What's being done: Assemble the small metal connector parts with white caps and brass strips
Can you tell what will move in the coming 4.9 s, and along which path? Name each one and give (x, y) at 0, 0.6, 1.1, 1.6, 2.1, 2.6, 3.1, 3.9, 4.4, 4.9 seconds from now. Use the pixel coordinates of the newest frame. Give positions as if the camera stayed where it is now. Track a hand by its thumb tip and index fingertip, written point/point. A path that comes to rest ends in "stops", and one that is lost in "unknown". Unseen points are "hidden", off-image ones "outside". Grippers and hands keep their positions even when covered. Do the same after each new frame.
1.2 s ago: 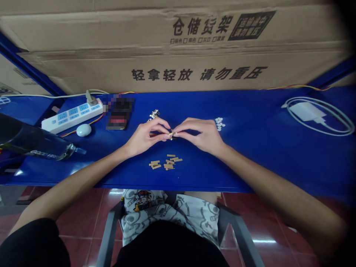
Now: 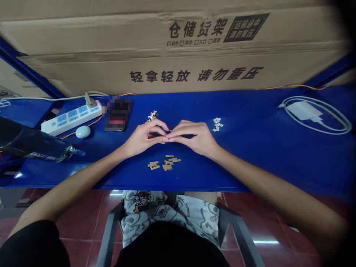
brass connector with white cap: (168, 138) (167, 137) (168, 133) (168, 133) (172, 128) (172, 132) stops
left hand: (169, 142)/(166, 132) (168, 136)/(167, 131) (168, 134)/(167, 132) (169, 135)/(168, 133) (162, 135)/(167, 131) (162, 136)/(168, 130) (162, 136)/(168, 130) (163, 137)/(168, 129) (162, 138)/(168, 130) (159, 131)/(159, 131)
right hand: (171, 142)/(167, 139) (169, 139)/(168, 137) (170, 136)/(170, 133) (169, 135)/(170, 135) (176, 126)/(175, 128) (175, 130)/(174, 132) (181, 129)/(177, 118) (181, 131)/(177, 118) (174, 145)/(168, 136) (172, 135)/(166, 135)

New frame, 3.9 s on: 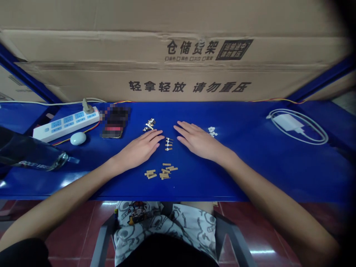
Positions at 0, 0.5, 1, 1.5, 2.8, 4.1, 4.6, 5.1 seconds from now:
brass connector with white cap: (169, 139) (168, 139) (167, 139) (158, 125) (162, 122) stops
brass connector with white cap: (169, 145) (169, 145) (167, 141) (158, 125) (162, 124) stops
brass connector with white cap: (168, 149) (168, 149) (167, 144) (157, 126) (160, 126) stops
flat brass strip: (167, 165) (167, 165) (167, 165) (167, 165) (167, 165) (164, 152) (165, 147) (164, 143)
small white cap: hidden hidden hidden hidden hidden (172, 150) (170, 146) (167, 144)
left hand: (160, 145)/(165, 137) (159, 146)/(165, 137) (156, 138)/(156, 138) (150, 132)/(149, 134) (154, 172)/(156, 167) (161, 154)/(163, 151) (162, 147)/(163, 147) (162, 144)/(163, 143)
right hand: (178, 139)/(174, 127) (171, 153)/(165, 144) (169, 143)/(163, 143) (160, 125)/(155, 123) (203, 127)/(202, 129) (175, 150)/(171, 150) (172, 148)/(172, 150) (168, 146)/(166, 145)

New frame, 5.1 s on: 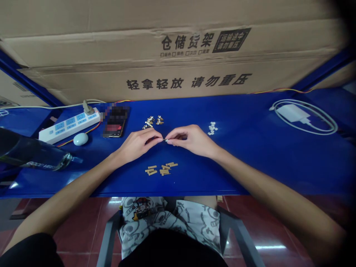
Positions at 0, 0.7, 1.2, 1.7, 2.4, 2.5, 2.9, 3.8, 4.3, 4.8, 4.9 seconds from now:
flat brass strip: (164, 139) (163, 137) (162, 135) (163, 136) (163, 140) (163, 140) (166, 142) (169, 148) stops
small white cap: (166, 140) (166, 138) (165, 136) (164, 136) (164, 140) (164, 140) (164, 142) (166, 148) stops
right hand: (167, 143)/(165, 141) (165, 141)/(168, 139) (165, 138)/(164, 136) (164, 139)/(165, 136) (164, 142)/(166, 141) (164, 143)/(165, 142) (167, 143)/(167, 144) (175, 139)/(168, 133) (170, 147)/(168, 149) (172, 141)/(166, 137) (173, 141)/(165, 132)

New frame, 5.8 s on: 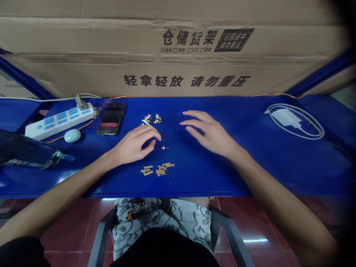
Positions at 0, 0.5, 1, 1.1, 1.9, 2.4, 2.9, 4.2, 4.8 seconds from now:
flat brass strip: (166, 165) (164, 160) (162, 155) (163, 155) (166, 144) (167, 141) (169, 145) (170, 145) (172, 148)
small white cap: hidden hidden hidden hidden (171, 142) (170, 142) (174, 146) (174, 145) (176, 148)
left hand: (157, 141)/(162, 142) (151, 154)/(170, 164) (159, 157)/(163, 157) (160, 157)/(163, 156) (161, 144)/(164, 142) (164, 144)/(166, 140) (165, 145)/(167, 145) (168, 148)/(169, 148) (167, 150)/(170, 149)
right hand: (189, 129)/(180, 126) (211, 117)/(205, 116) (205, 132)/(207, 134) (201, 132)/(201, 135) (174, 144)/(170, 141) (173, 146)/(169, 143) (173, 148)/(172, 145) (178, 147)/(172, 145) (178, 148)/(175, 147)

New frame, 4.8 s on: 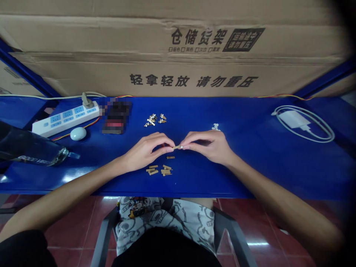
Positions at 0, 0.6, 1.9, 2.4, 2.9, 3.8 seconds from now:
flat brass strip: (177, 148) (175, 146) (171, 143) stops
small white cap: (181, 148) (178, 149) (172, 142) (169, 143) stops
left hand: (173, 150)/(175, 149) (173, 146)/(174, 145) (171, 145)/(169, 144) (165, 141)/(168, 140) (160, 144)/(170, 137) (161, 144)/(171, 138)
right hand: (183, 148)/(181, 147) (183, 150)/(181, 149) (176, 144)/(173, 144) (175, 143)/(172, 145) (178, 141)/(173, 128) (179, 143)/(173, 129)

